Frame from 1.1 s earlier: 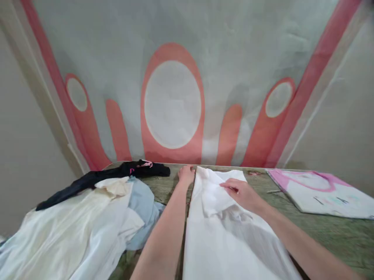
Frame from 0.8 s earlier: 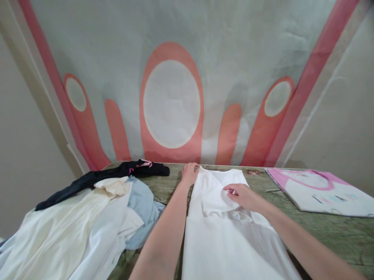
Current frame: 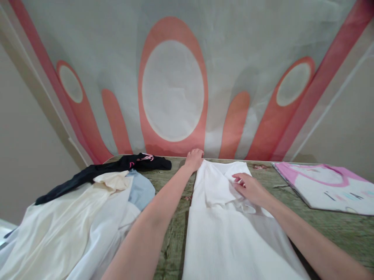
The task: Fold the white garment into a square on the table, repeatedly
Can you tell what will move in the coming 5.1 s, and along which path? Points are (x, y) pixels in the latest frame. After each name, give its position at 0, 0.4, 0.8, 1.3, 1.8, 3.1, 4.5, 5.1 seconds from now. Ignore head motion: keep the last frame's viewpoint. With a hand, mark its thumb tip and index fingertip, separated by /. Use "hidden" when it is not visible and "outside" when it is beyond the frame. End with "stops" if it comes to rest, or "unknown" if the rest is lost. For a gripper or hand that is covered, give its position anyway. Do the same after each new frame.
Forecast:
white garment: (231, 212) (230, 212) (228, 211) (230, 205) (235, 206) (234, 205) (242, 190) (263, 241)
left hand: (203, 158)/(203, 155) (210, 171)/(206, 162) (223, 187)/(217, 172) (222, 180)/(218, 167) (195, 213)/(192, 191) (215, 251)/(210, 215) unknown
right hand: (236, 182)/(232, 178) (235, 183)/(235, 173) (235, 184)/(237, 172) (240, 174)/(239, 167) (283, 207)/(276, 200) (270, 211)/(270, 201) (305, 216)/(286, 195) outside

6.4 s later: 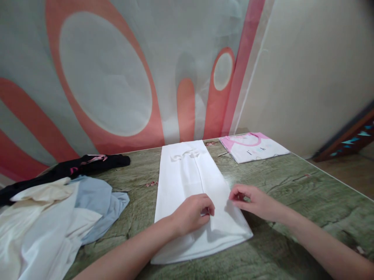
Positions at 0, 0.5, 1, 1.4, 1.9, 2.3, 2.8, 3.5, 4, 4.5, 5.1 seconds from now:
left hand: (206, 217)/(214, 218) (203, 222)/(209, 219) (206, 227)/(214, 226) (197, 202)/(201, 194) (185, 187)/(183, 174) (170, 172)/(173, 168) (166, 172)/(171, 167) (178, 182)/(181, 172) (177, 183)/(178, 172) (172, 186)/(174, 175) (173, 200)/(173, 183)
right hand: (234, 204)/(232, 203) (234, 215)/(228, 208) (246, 240)/(239, 235) (227, 202)/(222, 197) (208, 196)/(204, 179) (194, 205)/(191, 197) (190, 227)/(182, 218) (196, 224)/(184, 222) (195, 227)/(186, 228) (184, 176)/(184, 174) (184, 177)/(183, 176)

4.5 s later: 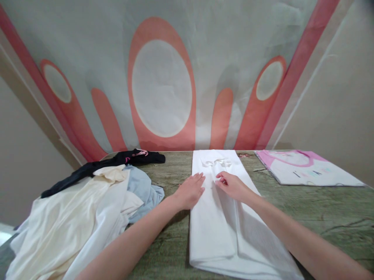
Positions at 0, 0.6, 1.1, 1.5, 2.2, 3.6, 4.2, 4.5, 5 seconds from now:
white garment: (227, 205) (227, 206) (226, 205) (227, 208) (228, 209) (230, 208) (222, 176) (223, 176) (223, 180)
left hand: (205, 189)/(207, 178) (207, 203)/(206, 186) (209, 209)/(209, 190) (210, 218)/(211, 195) (211, 225)/(210, 199) (203, 255)/(215, 258) (200, 174)/(205, 174) (206, 183)/(207, 176) (203, 196)/(205, 184)
right hand: (218, 182)/(217, 179) (218, 183)/(216, 182) (221, 184)/(223, 173) (225, 188)/(225, 176) (237, 198)/(234, 183) (291, 250)/(276, 249) (251, 179)/(246, 179) (250, 184)/(244, 178) (260, 197)/(252, 188)

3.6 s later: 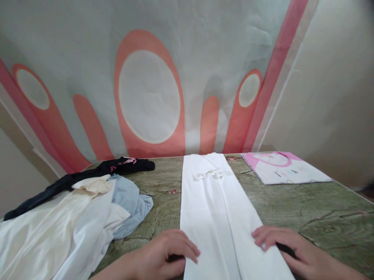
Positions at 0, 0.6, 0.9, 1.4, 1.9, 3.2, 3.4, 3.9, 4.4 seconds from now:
white garment: (217, 213) (211, 181) (211, 180) (212, 185) (213, 186) stops
left hand: (191, 266)/(203, 268) (190, 180)/(194, 180) (195, 190)/(196, 182) (192, 203)/(194, 190) (190, 207)/(196, 197) (188, 186)/(183, 175) (187, 181)/(186, 175) (189, 184)/(187, 183) (186, 182)/(190, 178)
right hand: (274, 249)/(261, 250) (237, 182)/(233, 182) (236, 188)/(232, 181) (246, 199)/(239, 191) (251, 205)/(243, 189) (242, 185)/(240, 180) (237, 181)/(237, 178) (236, 182)/(234, 178) (238, 182)/(235, 175)

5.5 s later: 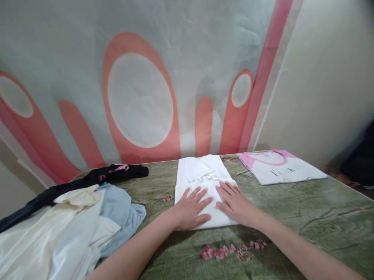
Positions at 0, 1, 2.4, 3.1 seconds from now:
white garment: (206, 190) (197, 192) (211, 190) (210, 190)
right hand: (220, 201)/(218, 187) (235, 194)/(223, 193) (216, 226)/(209, 219) (216, 224)/(211, 226)

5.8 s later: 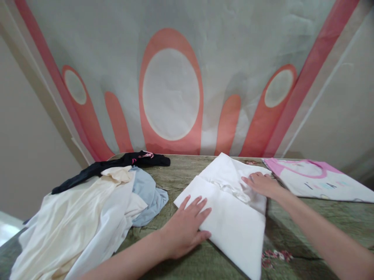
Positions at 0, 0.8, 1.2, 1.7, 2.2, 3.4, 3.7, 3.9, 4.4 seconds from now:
white garment: (230, 202) (236, 203) (233, 203) (239, 203) stops
left hand: (211, 238)/(213, 213) outside/(238, 272) (198, 212)/(208, 208) (201, 214)/(209, 201) (215, 208)/(212, 198) (219, 204)/(223, 196) (248, 237)/(241, 207) (245, 239)/(240, 208) (225, 243)/(231, 207)
right hand: (244, 179)/(250, 180) (227, 172)/(228, 164) (224, 184)/(217, 179) (220, 252)/(209, 219) (233, 236)/(223, 224) (242, 242)/(228, 225) (260, 205)/(253, 192) (259, 205)/(253, 191) (255, 219)/(253, 200)

